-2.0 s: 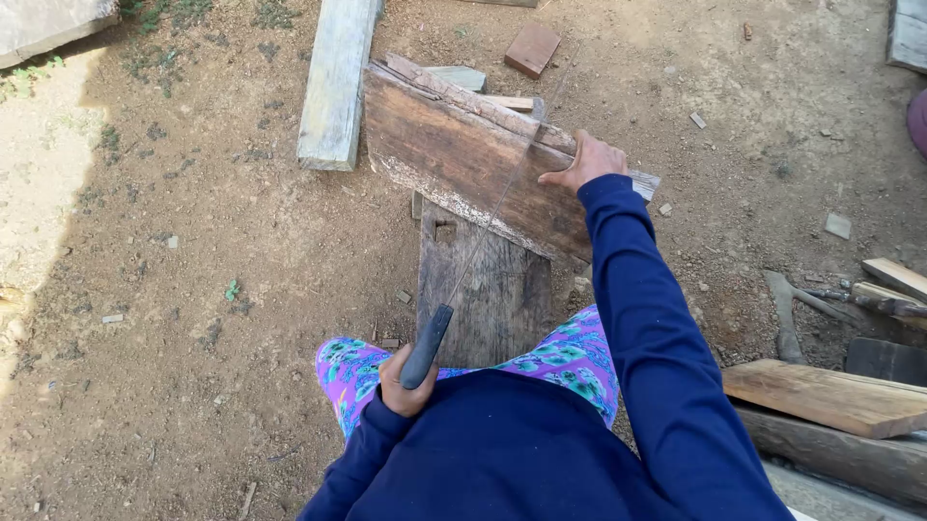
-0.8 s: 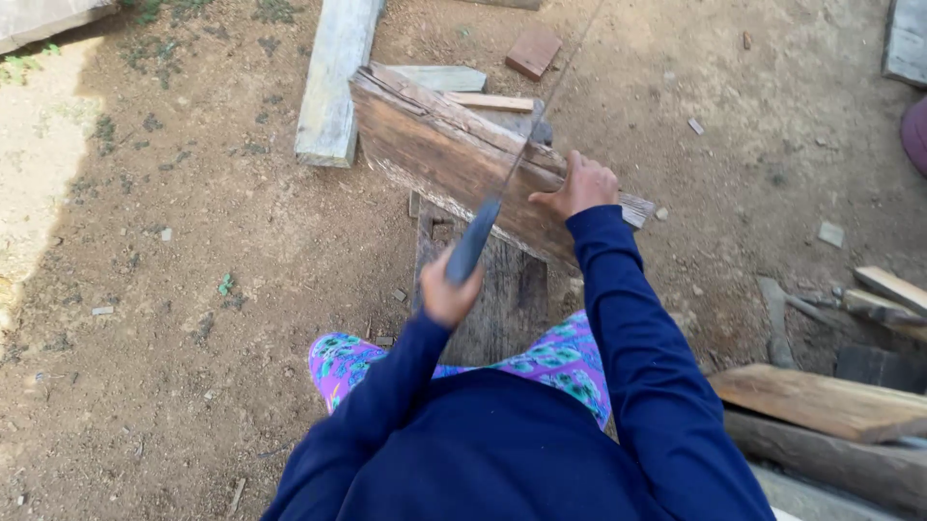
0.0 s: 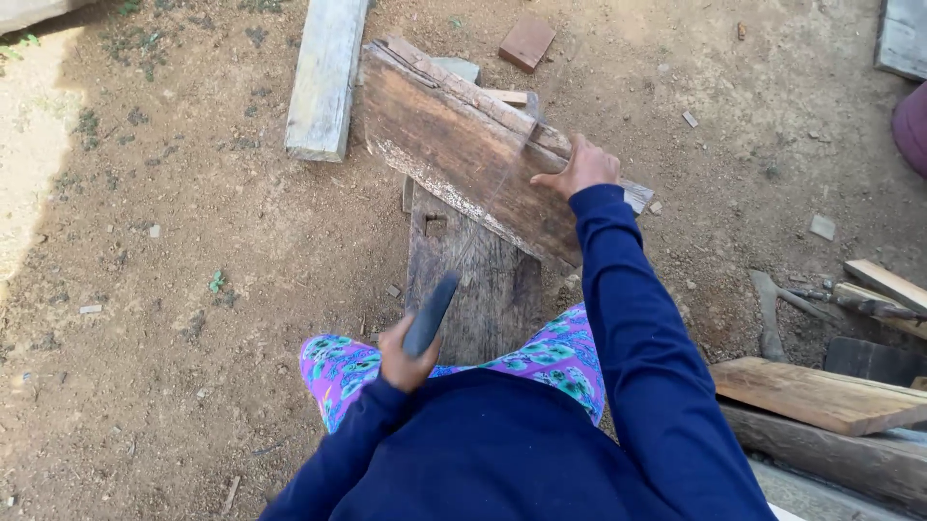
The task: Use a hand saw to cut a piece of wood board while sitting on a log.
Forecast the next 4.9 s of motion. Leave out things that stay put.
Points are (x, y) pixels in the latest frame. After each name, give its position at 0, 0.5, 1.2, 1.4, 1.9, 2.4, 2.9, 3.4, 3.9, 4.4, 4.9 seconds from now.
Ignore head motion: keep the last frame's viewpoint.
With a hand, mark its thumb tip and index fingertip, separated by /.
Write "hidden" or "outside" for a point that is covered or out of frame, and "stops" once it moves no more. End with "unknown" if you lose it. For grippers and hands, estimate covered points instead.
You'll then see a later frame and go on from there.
hand saw with dark handle: (478, 232) (498, 183) (532, 114) (495, 198) (529, 131) (451, 285) (530, 113) (473, 217) (518, 130) (527, 127) (463, 246)
weathered brown wooden board: (490, 155) (476, 163) (478, 163) (478, 171) (478, 158) (483, 176) (472, 161) (471, 162) (474, 163) (489, 150) (482, 160)
left hand: (436, 333)/(427, 324) (465, 282)/(452, 275) (493, 204)/(487, 191) (460, 302)/(446, 280) (495, 226)/(485, 225) (412, 390)/(402, 378) (492, 211)/(487, 201) (431, 326)/(424, 313) (480, 224)/(474, 215) (484, 210)/(479, 204) (414, 360)/(405, 361)
right hand: (532, 181)/(574, 138) (524, 190)/(562, 155) (525, 195)/(563, 157) (523, 195)/(561, 153) (527, 189)/(566, 158) (526, 196)/(568, 160) (520, 200)/(558, 165) (517, 205)/(557, 176) (521, 192)/(559, 154) (521, 186)/(558, 146) (516, 193)/(553, 147)

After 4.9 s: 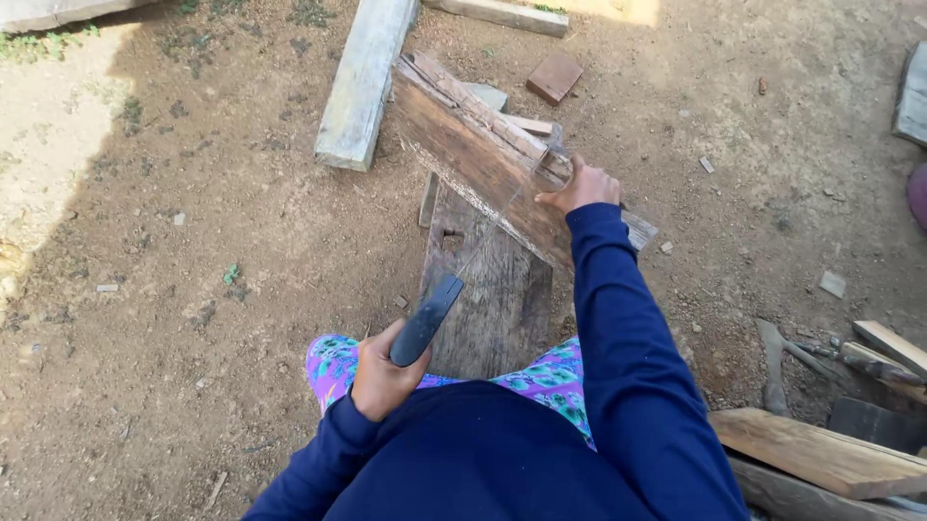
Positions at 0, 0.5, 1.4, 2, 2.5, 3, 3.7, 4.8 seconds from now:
hand saw with dark handle: (482, 240) (515, 192) (494, 218) (543, 137) (539, 137) (483, 234) (519, 188) (513, 196)
weathered brown wooden board: (507, 165) (513, 159) (505, 157) (496, 155) (496, 148) (506, 165) (512, 157) (512, 160)
left hand: (425, 345)/(416, 345) (462, 288)/(457, 274) (444, 321)/(436, 310) (497, 230)/(487, 224) (494, 235)/(485, 218) (437, 336)/(432, 328) (472, 290)/(467, 279) (463, 293)/(457, 281)

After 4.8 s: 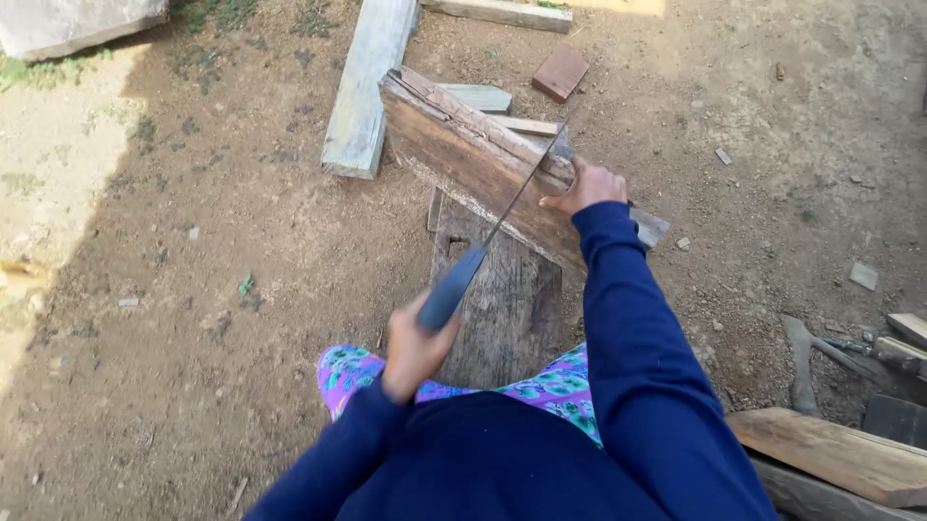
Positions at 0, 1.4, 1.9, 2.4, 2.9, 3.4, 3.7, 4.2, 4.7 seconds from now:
hand saw with dark handle: (505, 213) (492, 239) (544, 153) (528, 198) (512, 221) (560, 125) (529, 194) (552, 133) (484, 259)
left hand: (460, 313)/(453, 301) (440, 343)/(436, 336) (501, 243)/(495, 229) (476, 300)/(470, 280) (461, 326)/(455, 319) (529, 202)/(517, 187) (485, 289)/(478, 280) (521, 215)/(511, 201) (436, 375)/(432, 364)
right hand: (542, 203)/(574, 158) (550, 194)/(584, 148) (541, 204)/(573, 158) (552, 195)/(591, 157) (550, 204)/(583, 161) (532, 212)/(561, 177) (548, 201)/(582, 155) (524, 217)/(556, 183) (546, 204)/(578, 161)

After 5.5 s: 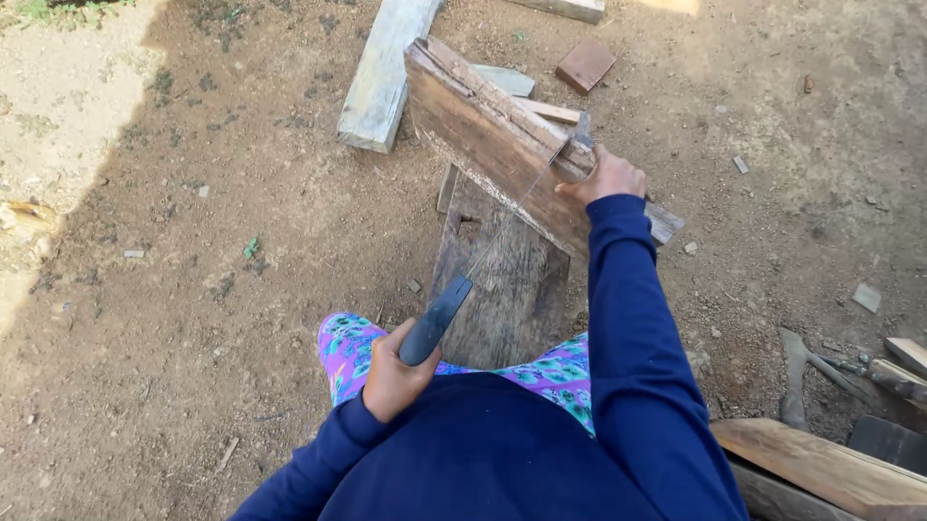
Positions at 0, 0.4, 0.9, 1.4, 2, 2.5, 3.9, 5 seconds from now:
hand saw with dark handle: (495, 243) (584, 102) (498, 227) (535, 179) (585, 110) (594, 67) (575, 120) (608, 99)
weathered brown wooden board: (527, 151) (524, 140) (517, 150) (527, 147) (529, 143) (539, 134) (526, 152) (550, 150)
left hand: (438, 342)/(432, 338) (536, 188)/(529, 175) (443, 328)/(436, 314) (483, 275)/(478, 258) (533, 190)/(528, 179) (554, 133)/(545, 128) (526, 207)/(520, 196) (560, 161)/(552, 158)
right hand: (556, 188)/(595, 152) (554, 183)/(593, 141) (549, 193)/(586, 152) (559, 186)/(596, 143) (557, 186)/(598, 146) (635, 197)/(646, 155) (584, 217)/(620, 175) (620, 202)/(661, 188)

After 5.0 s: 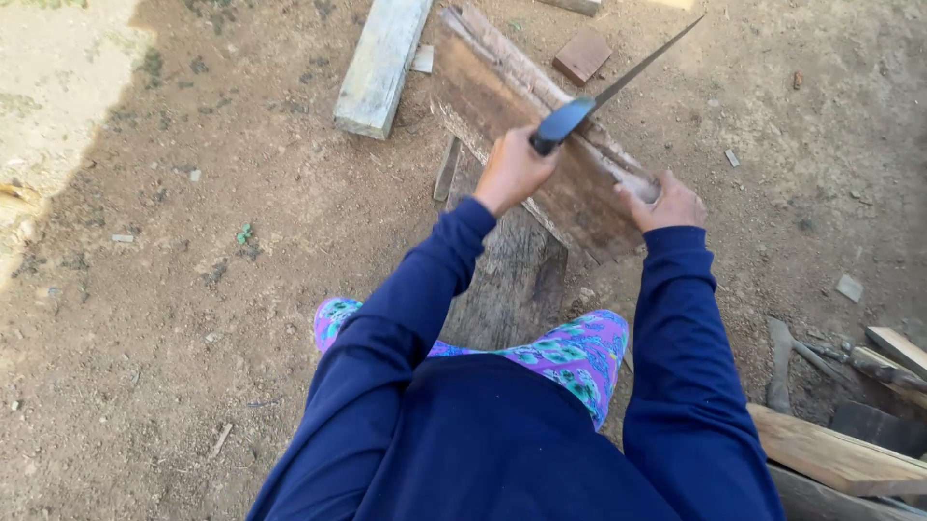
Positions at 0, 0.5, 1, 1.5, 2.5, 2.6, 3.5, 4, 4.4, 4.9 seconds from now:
hand saw with dark handle: (607, 91) (627, 79) (553, 143) (441, 225) (442, 226) (443, 227) (439, 178) (405, 182) (391, 163) (358, 182)
weathered brown wooden board: (547, 142) (559, 135) (520, 161) (466, 231) (455, 230) (456, 231) (448, 217) (497, 239) (501, 218) (509, 226)
left hand: (558, 151)/(550, 148) (578, 128)/(571, 123) (473, 235)/(470, 217) (361, 320)/(358, 323) (366, 320)/(364, 323) (367, 320)/(365, 324) (383, 274)/(380, 277) (376, 241)/(372, 257) (416, 234)/(400, 229) (353, 292)/(345, 281)
right hand: (614, 196)/(654, 183) (633, 216)/(658, 197) (583, 262)/(611, 244) (514, 331)/(509, 305) (511, 323)/(515, 302) (511, 324)/(516, 303) (541, 288)/(565, 261) (584, 250)/(607, 222) (591, 225)/(609, 203) (622, 224)/(636, 229)

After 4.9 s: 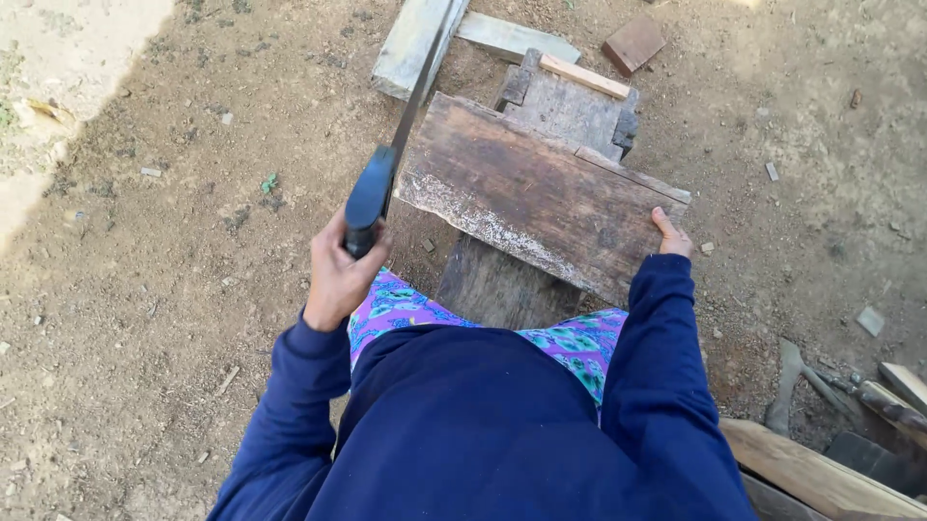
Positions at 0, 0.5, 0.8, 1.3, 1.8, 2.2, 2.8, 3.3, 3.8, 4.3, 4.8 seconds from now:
hand saw with dark handle: (404, 123) (398, 139) (388, 128) (359, 145) (363, 142) (371, 134) (413, 112) (418, 159) (399, 192) (441, 122) (471, 117)
weathered brown wooden board: (539, 197) (522, 194) (524, 195) (537, 178) (541, 156) (548, 177) (541, 204) (532, 198) (510, 180) (511, 175) (512, 173)
left hand: (386, 240)/(378, 227) (387, 248)/(378, 241) (378, 237)/(370, 233) (354, 250)/(346, 241) (357, 256)/(348, 247) (359, 252)/(351, 243) (432, 194)/(415, 175) (425, 227)/(416, 206) (420, 249)/(407, 235) (434, 189)/(419, 172) (460, 193)/(445, 181)
right hand: (658, 208)/(672, 215) (628, 213)/(653, 211) (529, 243)/(579, 221) (569, 216)/(576, 198) (403, 200)/(431, 146) (447, 258)/(446, 205) (547, 226)/(607, 235) (535, 223)/(595, 221) (521, 201)/(572, 182) (530, 195)/(569, 189) (531, 191)/(569, 182)

